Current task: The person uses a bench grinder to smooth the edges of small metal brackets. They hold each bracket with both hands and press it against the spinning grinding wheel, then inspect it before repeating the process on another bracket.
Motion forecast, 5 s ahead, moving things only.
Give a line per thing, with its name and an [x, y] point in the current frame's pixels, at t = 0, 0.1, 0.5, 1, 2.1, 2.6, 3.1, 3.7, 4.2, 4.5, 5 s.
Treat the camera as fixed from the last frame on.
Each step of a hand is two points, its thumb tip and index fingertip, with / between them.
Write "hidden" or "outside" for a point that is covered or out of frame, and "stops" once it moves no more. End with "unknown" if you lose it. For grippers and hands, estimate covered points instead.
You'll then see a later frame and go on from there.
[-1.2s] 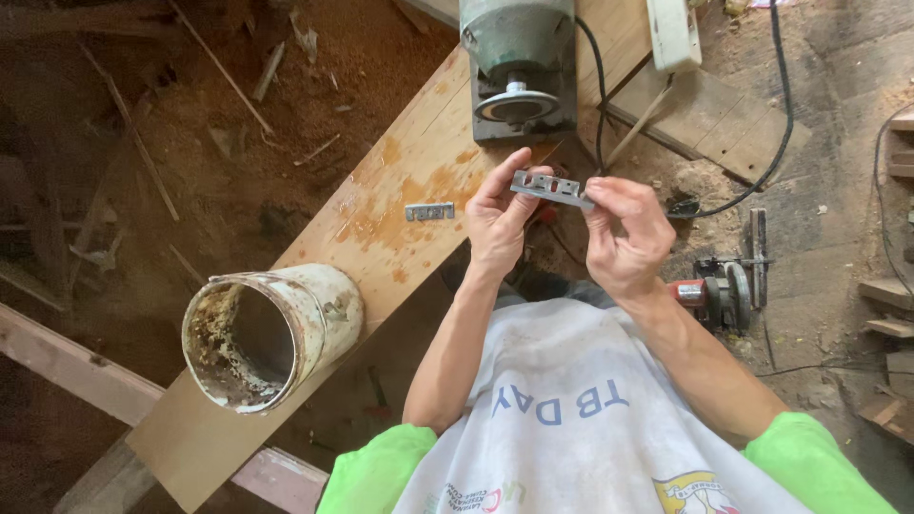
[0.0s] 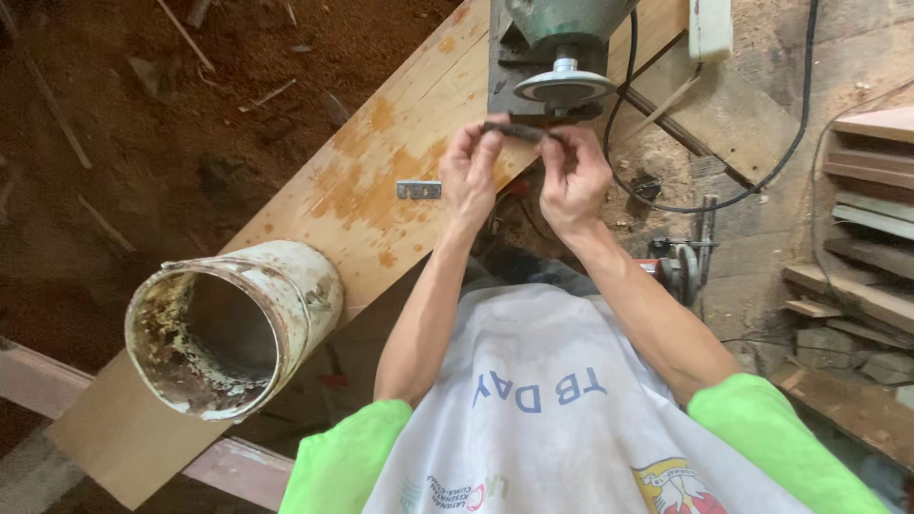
slotted metal bracket: [517, 131] [512, 122] [514, 106] [523, 110] [507, 108] [518, 109] [524, 109] [514, 218] [361, 227] [246, 234] [571, 130]
left hand: [495, 134]/[499, 122] [492, 122]/[498, 108] [490, 109]/[496, 99] [497, 110]/[502, 105] [484, 111]/[491, 107] [494, 112]/[499, 108] [500, 111]/[506, 107] [496, 236]/[492, 218] [390, 288]/[392, 280] [330, 277]/[327, 256] [540, 130]/[541, 111]
right hand: [548, 136]/[554, 134] [542, 127]/[547, 123] [538, 111]/[541, 108] [542, 112]/[546, 112] [529, 109]/[538, 105] [538, 110]/[541, 109] [546, 110]/[546, 111] [505, 224]/[512, 214] [245, 364]/[243, 355] [250, 233]/[253, 225] [604, 159]/[589, 139]

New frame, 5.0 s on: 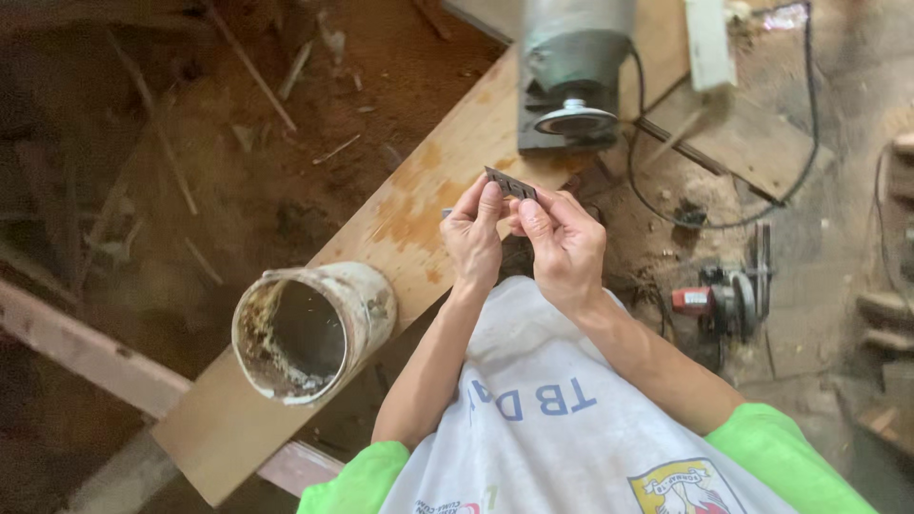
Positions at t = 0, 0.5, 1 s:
slotted metal bracket: [511, 184] [562, 181] [564, 181]
left hand: [492, 186]/[496, 170] [543, 185]/[545, 173] [545, 186]/[544, 176]
right hand: [529, 205]/[519, 190] [574, 199]/[570, 181] [577, 197]/[572, 181]

